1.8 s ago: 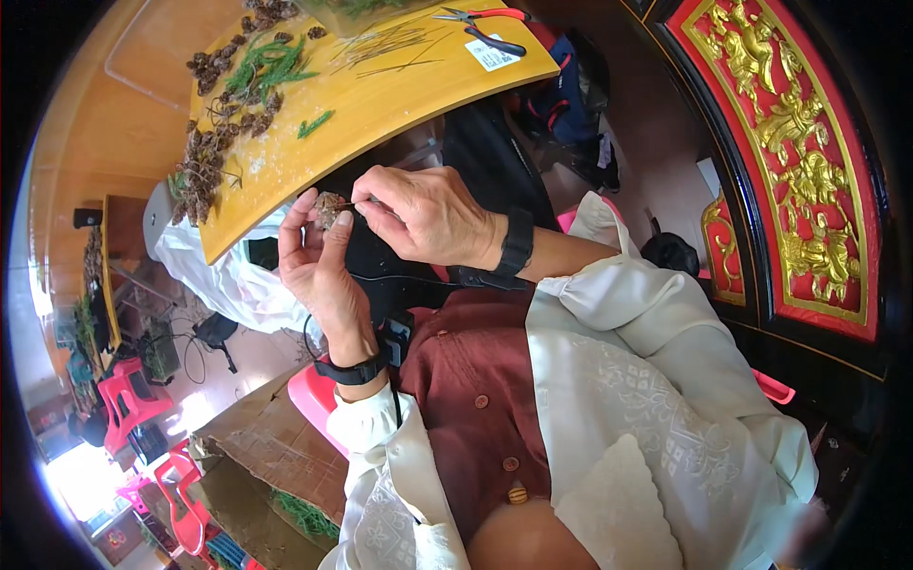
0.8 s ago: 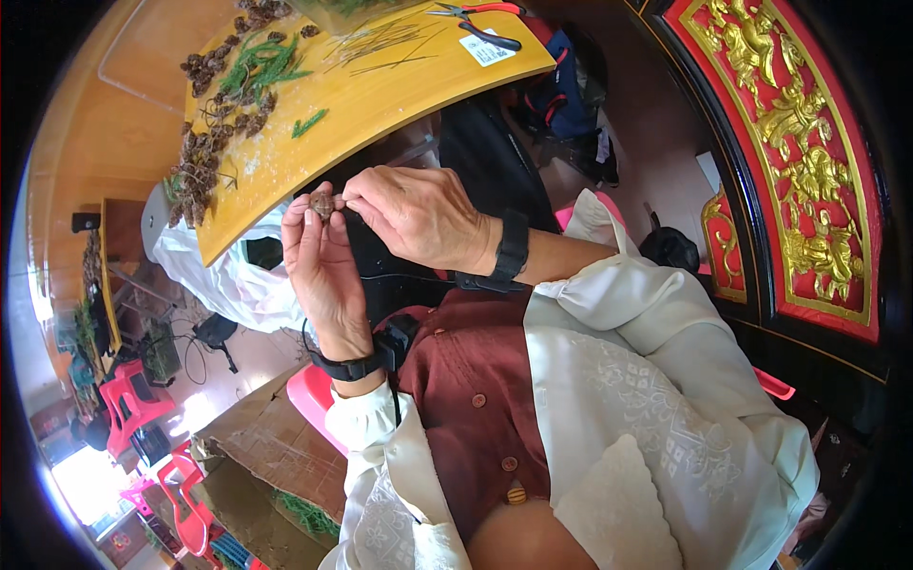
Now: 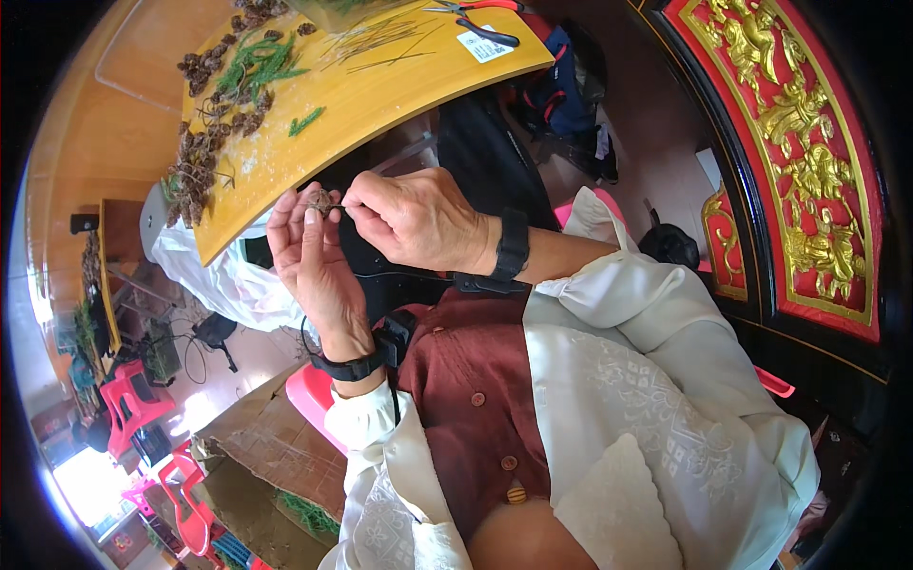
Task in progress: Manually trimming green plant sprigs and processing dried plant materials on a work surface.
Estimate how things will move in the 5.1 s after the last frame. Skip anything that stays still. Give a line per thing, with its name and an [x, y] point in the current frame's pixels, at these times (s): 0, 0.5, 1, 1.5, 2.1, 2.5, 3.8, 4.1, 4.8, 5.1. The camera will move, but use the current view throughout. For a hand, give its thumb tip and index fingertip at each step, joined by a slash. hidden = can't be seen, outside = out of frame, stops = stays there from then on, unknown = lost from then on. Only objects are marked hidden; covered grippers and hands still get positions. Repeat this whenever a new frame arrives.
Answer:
left hand: [308, 214]/[292, 194] [309, 211]/[306, 187] [290, 221]/[297, 203] [295, 216]/[303, 197] [301, 215]/[308, 196] [295, 217]/[306, 197] [307, 214]/[306, 191] [304, 218]/[306, 190] stops

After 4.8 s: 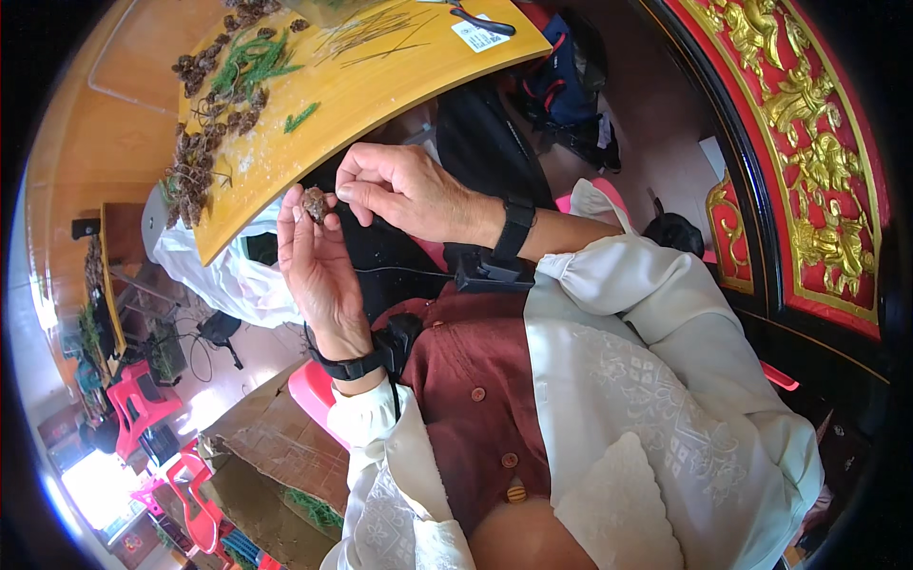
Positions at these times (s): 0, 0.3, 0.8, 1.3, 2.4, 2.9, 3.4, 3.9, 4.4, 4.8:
small brown pine cone with wire stem: [315, 204] [313, 203] [316, 198] [316, 199] [322, 199] [322, 201] [326, 216] stops
left hand: [297, 216]/[297, 188] [296, 216]/[296, 185] [302, 214]/[294, 181] [309, 212]/[295, 180] [299, 213]/[302, 181] [297, 214]/[302, 186] [299, 213]/[310, 197] [299, 212]/[310, 196] [301, 212]/[313, 196] [306, 210]/[319, 195]

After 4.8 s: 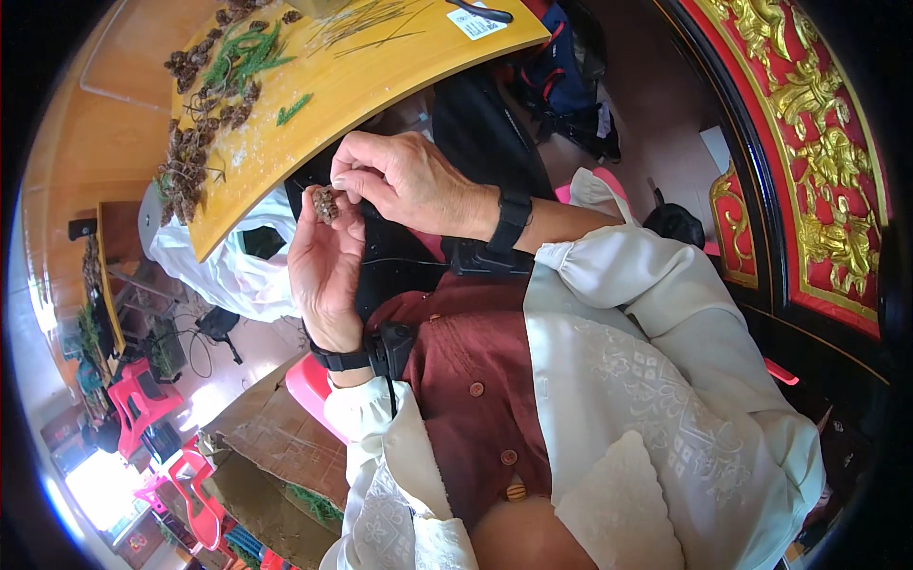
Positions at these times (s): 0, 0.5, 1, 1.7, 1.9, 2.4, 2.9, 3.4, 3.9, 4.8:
small brown pine cone with wire stem: [325, 205] [329, 207] [328, 209] [322, 208] [319, 212] [337, 210] [351, 238] [365, 233] [347, 215] [339, 219]
left hand: [299, 203]/[312, 188] [304, 202]/[322, 190] [304, 202]/[322, 194] [295, 205]/[307, 195] [289, 206]/[304, 194] [304, 204]/[313, 196] [333, 221]/[340, 214] [356, 211]/[345, 193] [335, 200]/[318, 181] [327, 205]/[348, 205]
right hand: [346, 177]/[350, 175] [349, 175]/[354, 173] [351, 177]/[357, 172] [347, 193]/[352, 190] [343, 182]/[346, 177] [350, 175]/[347, 168] [365, 198]/[366, 191] [347, 207]/[353, 204] [340, 164]/[343, 176] [345, 191]/[348, 190]

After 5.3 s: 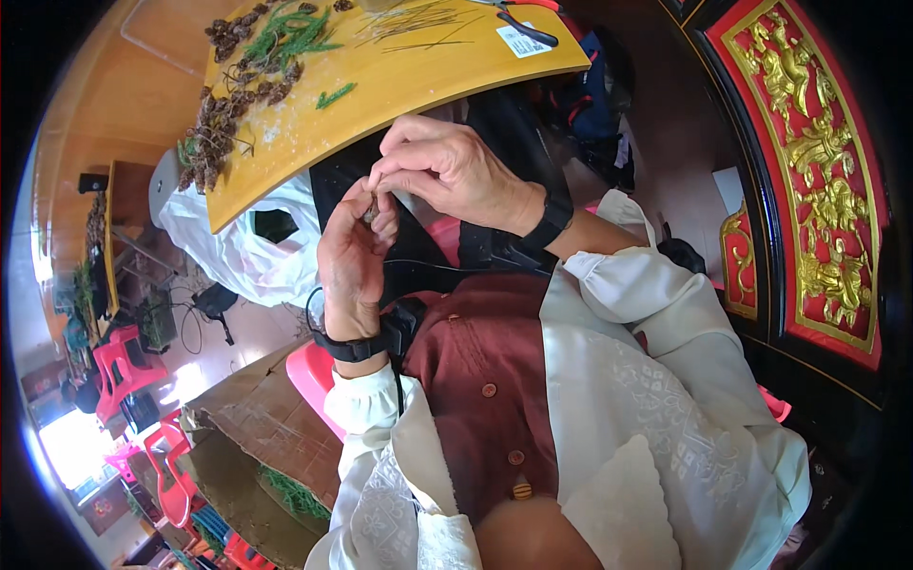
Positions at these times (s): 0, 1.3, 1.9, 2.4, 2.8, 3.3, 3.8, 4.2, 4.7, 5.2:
small brown pine cone with wire stem: [369, 211] hidden hidden [371, 192] [373, 190] [376, 188] [386, 184] [382, 181] [390, 164] [380, 170]
left hand: [361, 191]/[381, 192] [385, 187]/[377, 183] [374, 194]/[397, 203] [386, 184]/[387, 182] [382, 189]/[391, 198] [395, 186]/[360, 166] [646, 494]/[612, 424] [659, 468]/[639, 419] [318, 50]/[318, 44] [283, 28]/[278, 32]
right hand: [390, 184]/[379, 178] [402, 161]/[398, 162] [402, 191]/[388, 190] [389, 174]/[389, 163] [384, 169]/[375, 177] [385, 157]/[375, 163] [394, 154]/[389, 165] [391, 151]/[388, 165] [405, 143]/[401, 154] [389, 144]/[387, 153]

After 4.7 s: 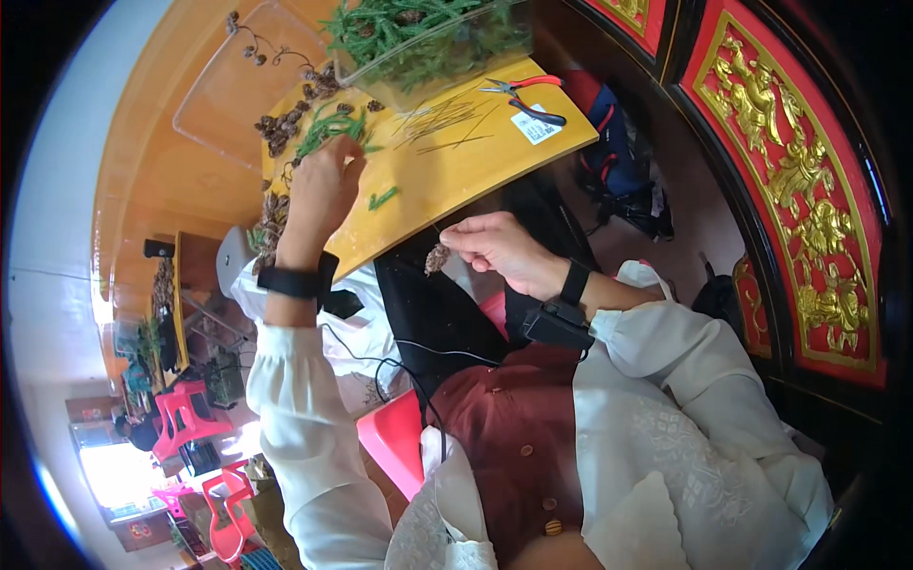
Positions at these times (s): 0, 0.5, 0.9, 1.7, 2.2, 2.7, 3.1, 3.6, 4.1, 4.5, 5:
small brown pine cone with wire stem: [437, 258] [429, 265] [433, 256] [440, 239] [450, 227] [442, 289] [444, 283] [440, 255] [439, 274] [457, 309] [470, 309]
branched green fir sprig: [337, 128] [339, 127] [341, 160] [383, 240] [390, 252] [403, 236] [403, 236] [380, 245] [390, 249] [416, 286] [446, 305]
left hand: [361, 161]/[360, 155] [327, 128]/[323, 132] [317, 190]/[308, 177] [357, 276]/[366, 252] [377, 279]/[367, 255] [397, 291]/[414, 264] [368, 283]/[354, 262] [376, 279]/[368, 270] [376, 286]/[374, 269] [373, 295]/[327, 268] [426, 293]/[428, 279]
right hand: [447, 239]/[445, 248] [433, 242]/[433, 249] [440, 236]/[434, 244] [448, 214]/[431, 216] [462, 195]/[439, 198] [445, 263]/[438, 268] [444, 260]/[440, 265] [446, 228]/[426, 227] [440, 250]/[429, 254] [452, 289]/[452, 287] [462, 298]/[463, 295]

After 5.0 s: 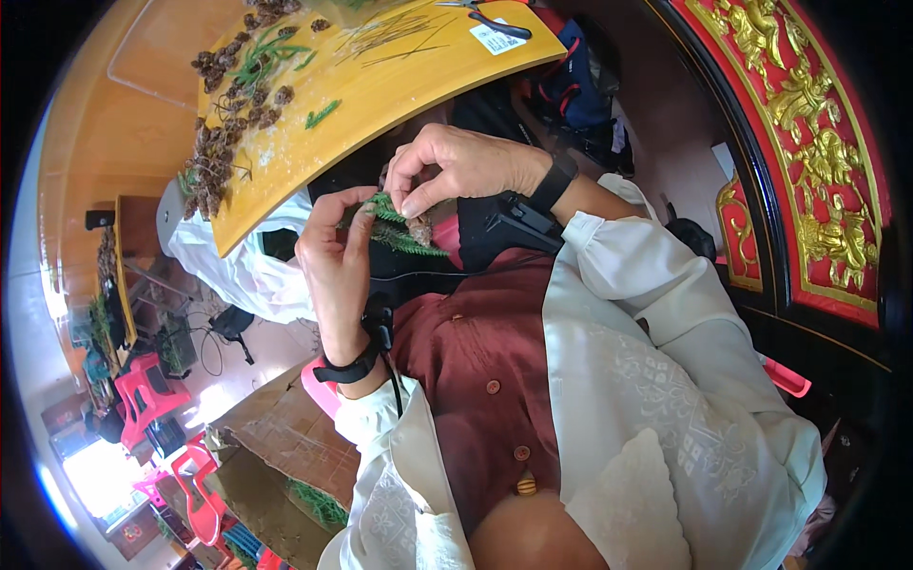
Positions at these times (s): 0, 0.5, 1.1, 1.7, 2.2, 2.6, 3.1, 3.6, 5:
small brown pine cone with wire stem: [419, 229] [404, 235] [389, 208] hidden hidden hidden hidden [374, 199] [392, 215]
branched green fir sprig: [391, 225] [372, 221] [367, 208] [366, 183] [365, 177] [368, 177] [375, 209] [364, 209] [392, 206]
left hand: [369, 214]/[370, 199] [354, 199]/[351, 196] [347, 193]/[352, 185] [350, 193]/[350, 180] [350, 194]/[346, 180] [361, 190]/[353, 178] [340, 187]/[361, 174] [326, 195]/[340, 181] [371, 194]/[370, 184]
right hand: [410, 216]/[411, 214] [399, 218]/[398, 217] [384, 197]/[386, 186] [390, 192]/[399, 184] [388, 192]/[398, 183] [387, 191]/[398, 181] [385, 190]/[401, 181] [380, 215]/[368, 189] [383, 180]/[379, 173]

